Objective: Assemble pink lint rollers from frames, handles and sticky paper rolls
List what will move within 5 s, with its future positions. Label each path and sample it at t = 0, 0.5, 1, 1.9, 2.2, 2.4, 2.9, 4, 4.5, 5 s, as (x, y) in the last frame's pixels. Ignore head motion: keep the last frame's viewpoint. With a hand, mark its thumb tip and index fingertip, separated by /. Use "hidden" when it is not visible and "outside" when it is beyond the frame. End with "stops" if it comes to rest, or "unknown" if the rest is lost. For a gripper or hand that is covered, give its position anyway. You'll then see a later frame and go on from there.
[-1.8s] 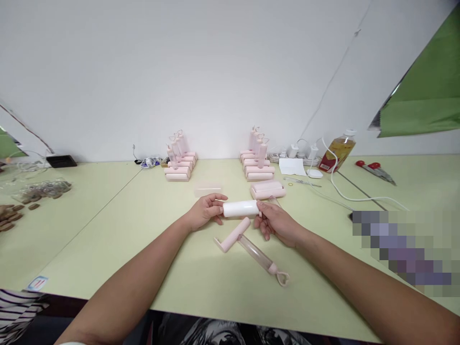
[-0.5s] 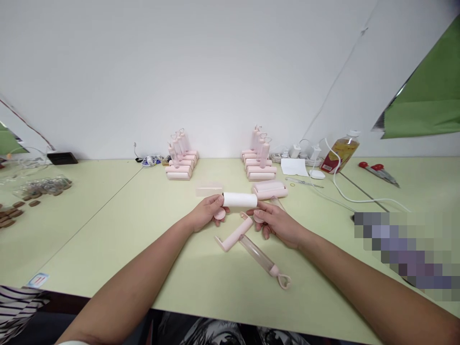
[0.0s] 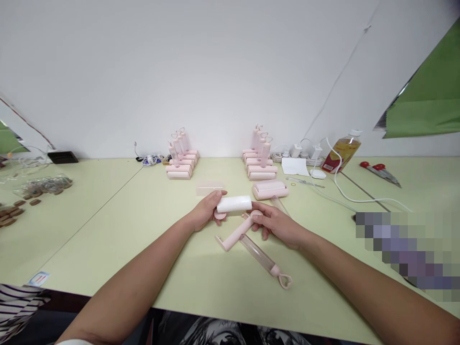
white sticky paper roll: (234, 204) (236, 207) (219, 193) (227, 200) (205, 187) (188, 180) (187, 184) stops
round pink end cap: (220, 215) (215, 209) (210, 203) (209, 213) (209, 217) (209, 217) (209, 217) hidden hidden hidden
round pink end cap: (256, 215) (257, 214) (251, 214) (252, 216) (253, 215) (252, 215) (252, 216) (242, 212) (223, 209) (217, 206)
left hand: (224, 193)/(228, 194) (232, 210)/(230, 200) (213, 184)/(212, 192) (224, 194)/(218, 198) (195, 179)/(194, 182) (177, 171)/(171, 173) (191, 179)/(179, 173) (225, 216)/(237, 208) (220, 212)/(224, 210) (219, 206)/(218, 207)
right hand: (250, 217)/(243, 205) (250, 216)/(244, 209) (251, 218)/(247, 207) (250, 219)/(247, 208) (251, 219)/(247, 211) (251, 219)/(247, 211) (251, 218)/(247, 210) (256, 222)/(248, 202) (254, 223)/(246, 208) (252, 224)/(246, 214)

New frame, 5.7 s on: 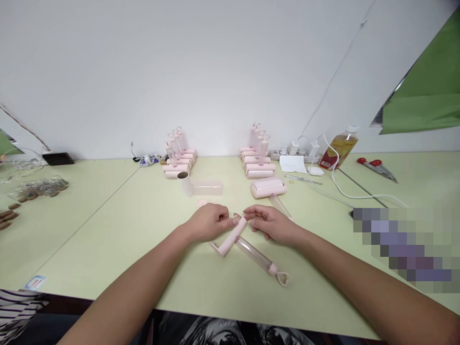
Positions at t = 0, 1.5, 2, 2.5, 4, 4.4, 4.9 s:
pink roller frame: (232, 237) (233, 212) (233, 213) (233, 213) (234, 219) stops
clear handle with pink loop: (261, 259) (257, 233) (257, 232) (258, 235) (260, 240) stops

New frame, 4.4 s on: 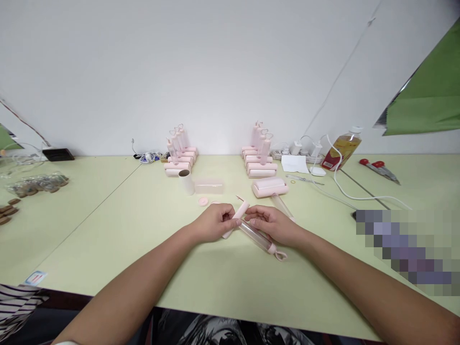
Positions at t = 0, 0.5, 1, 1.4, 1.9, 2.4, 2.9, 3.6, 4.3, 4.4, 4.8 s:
pink roller frame: (236, 218) (236, 218) (236, 218) (236, 219) (235, 219) (235, 212) (232, 205) (230, 205) (225, 202) stops
clear handle with pink loop: (261, 240) (261, 240) (261, 240) (261, 241) (261, 240) (259, 234) (254, 226) (253, 226) (248, 217) stops
left hand: (241, 222)/(228, 225) (242, 222)/(229, 225) (241, 221)/(228, 224) (242, 221)/(229, 225) (241, 222)/(228, 225) (240, 217)/(229, 220) (235, 209)/(226, 214) (233, 207)/(225, 212) (228, 202)/(220, 208) stops
right hand: (248, 221)/(244, 218) (248, 222)/(244, 218) (248, 221)/(244, 219) (248, 221)/(244, 218) (248, 221)/(244, 219) (248, 219)/(244, 217) (248, 219)/(244, 218) (247, 220)/(245, 219) (248, 218)/(244, 218) (249, 215)/(244, 217) (252, 208)/(244, 213)

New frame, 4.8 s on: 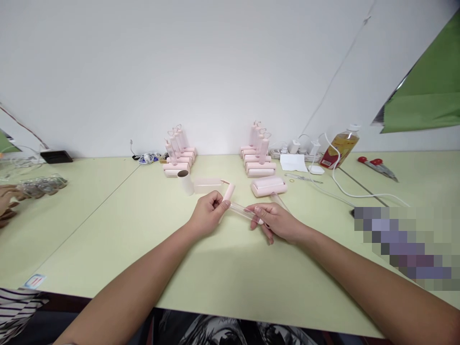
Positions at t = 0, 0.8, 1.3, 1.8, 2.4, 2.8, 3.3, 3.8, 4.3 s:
right hand: (251, 207)/(244, 213) (250, 213)/(243, 219) (249, 216)/(243, 219) (248, 218)/(242, 219) stops

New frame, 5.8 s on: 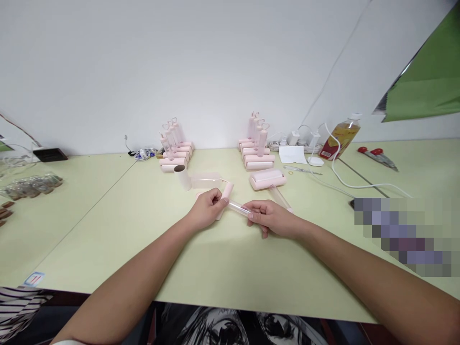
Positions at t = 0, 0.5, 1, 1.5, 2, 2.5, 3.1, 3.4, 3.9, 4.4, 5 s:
left hand: (227, 199)/(219, 205) (228, 197)/(221, 201) (225, 189)/(220, 197) (229, 199)/(228, 199) (229, 204)/(231, 202) (229, 200)/(232, 203) (229, 202)/(232, 203) (229, 201)/(232, 203) (230, 202)/(231, 203) (232, 201)/(230, 205) (235, 200)/(230, 204)

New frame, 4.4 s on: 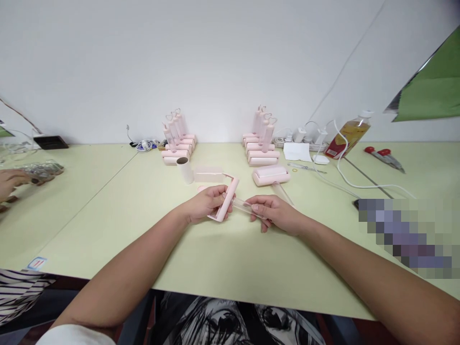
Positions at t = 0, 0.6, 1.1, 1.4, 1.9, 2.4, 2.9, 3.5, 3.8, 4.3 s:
pink roller frame: (228, 199) (229, 200) (224, 195) (219, 189) (226, 194) (218, 194) (209, 186) stops
clear handle with pink loop: (253, 211) (253, 210) (252, 208) (253, 200) (259, 196) (254, 198) (253, 200) (252, 201) (251, 201) (248, 203)
left hand: (235, 195)/(232, 199) (239, 194)/(232, 198) (234, 190)/(228, 193) (227, 183)/(221, 187) (226, 195)/(224, 195) (215, 194)/(216, 190) (208, 187)/(212, 185) (217, 185)/(223, 175) (232, 201)/(242, 188) (232, 197)/(240, 195)
right hand: (250, 207)/(244, 207) (251, 207)/(243, 208) (249, 205)/(243, 207) (250, 200)/(248, 205) (252, 198)/(256, 206) (249, 205)/(252, 207) (249, 206)/(253, 209) (247, 208)/(254, 211) (246, 208)/(249, 211) (247, 210)/(247, 211)

